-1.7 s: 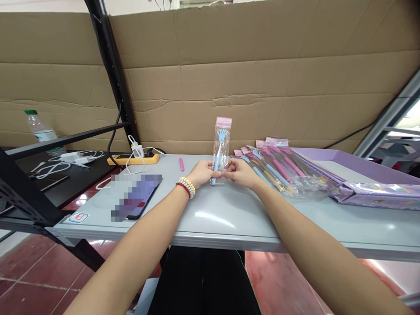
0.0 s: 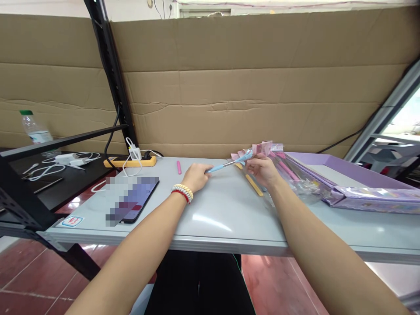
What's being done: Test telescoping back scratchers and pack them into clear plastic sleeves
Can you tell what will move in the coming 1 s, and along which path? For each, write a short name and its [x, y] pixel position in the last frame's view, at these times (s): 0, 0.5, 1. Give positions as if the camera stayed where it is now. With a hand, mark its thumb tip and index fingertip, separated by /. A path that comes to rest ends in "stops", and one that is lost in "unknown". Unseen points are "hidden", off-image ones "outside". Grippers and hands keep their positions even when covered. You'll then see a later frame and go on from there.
blue back scratcher in clear sleeve: [231, 163] [230, 158] [204, 144]
left hand: [208, 175]/[216, 170] [220, 174]/[222, 168] [214, 163]/[208, 158]
right hand: [246, 163]/[247, 158] [244, 155]/[245, 158] [215, 182]/[210, 168]

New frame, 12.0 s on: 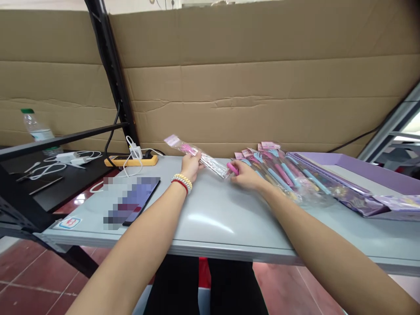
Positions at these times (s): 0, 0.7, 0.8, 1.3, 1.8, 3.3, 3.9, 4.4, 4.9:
pink telescoping back scratcher: [213, 164] [216, 164] [219, 161] [255, 147] hidden [227, 167] [213, 162] stops
clear plastic sleeve with pink header: [199, 157] [196, 162] [195, 160] [194, 155] [202, 186] [205, 191] stops
left hand: [202, 153]/[201, 155] [189, 153]/[192, 155] [186, 152]/[189, 154] [181, 159]/[181, 156] [197, 173]/[193, 167] [218, 164]/[218, 165] [193, 149]/[195, 153] [197, 148]/[198, 152] [200, 150]/[201, 153]
right hand: [231, 180]/[231, 173] [227, 172]/[236, 175] [232, 166]/[239, 170] [275, 147]/[277, 150] unknown

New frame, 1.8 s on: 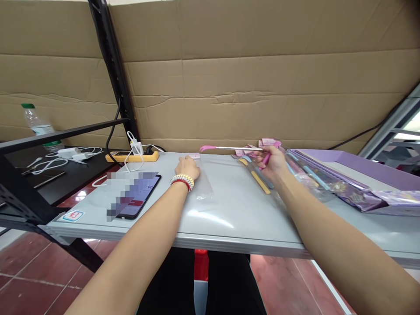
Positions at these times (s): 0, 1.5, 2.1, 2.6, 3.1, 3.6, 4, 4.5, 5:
pink telescoping back scratcher: hidden [228, 163] [214, 158] [215, 157] [214, 158] [218, 157] [254, 139] [241, 158] [226, 162]
left hand: [197, 169]/[193, 163] [219, 160]/[218, 162] [194, 145]/[196, 149] [197, 144]/[198, 148] [200, 145]/[202, 149] [213, 147]/[213, 151] [239, 173]/[234, 174] [212, 164]/[212, 167] [198, 155]/[198, 167]

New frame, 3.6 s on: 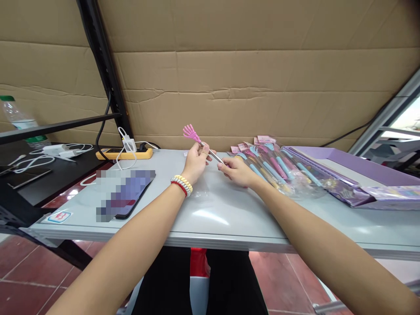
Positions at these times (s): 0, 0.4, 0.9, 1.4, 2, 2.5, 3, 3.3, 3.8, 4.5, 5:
pink telescoping back scratcher: [213, 154] [250, 136] [236, 155] [221, 159] [219, 162] [223, 161] [223, 161] [226, 160] [206, 150] [207, 152] [214, 138]
left hand: [208, 144]/[208, 148] [234, 170]/[230, 171] [207, 162]/[207, 164] [193, 152]/[193, 164] [192, 153]/[190, 160] [197, 152]/[196, 161] [198, 153]/[199, 163] [212, 153]/[205, 164] [197, 144]/[186, 146] [219, 151]/[213, 157] [177, 125]/[178, 137]
right hand: [217, 165]/[225, 171] [241, 138]/[236, 148] [276, 134]/[269, 140] [250, 145]/[254, 157] [240, 147]/[246, 162] [240, 147]/[246, 159] [242, 151]/[248, 158] [244, 148]/[252, 157] [227, 150]/[232, 146] [220, 149]/[222, 157] [293, 131]/[287, 145]

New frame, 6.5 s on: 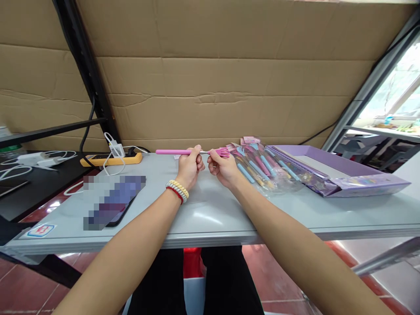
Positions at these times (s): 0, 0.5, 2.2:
pink telescoping back scratcher: [194, 152] [205, 144] [207, 155]
left hand: [203, 144]/[198, 153] [159, 137]/[157, 140] [149, 145]/[151, 153]
right hand: [209, 148]/[209, 155] [284, 137]/[279, 149] [280, 148]/[277, 149]

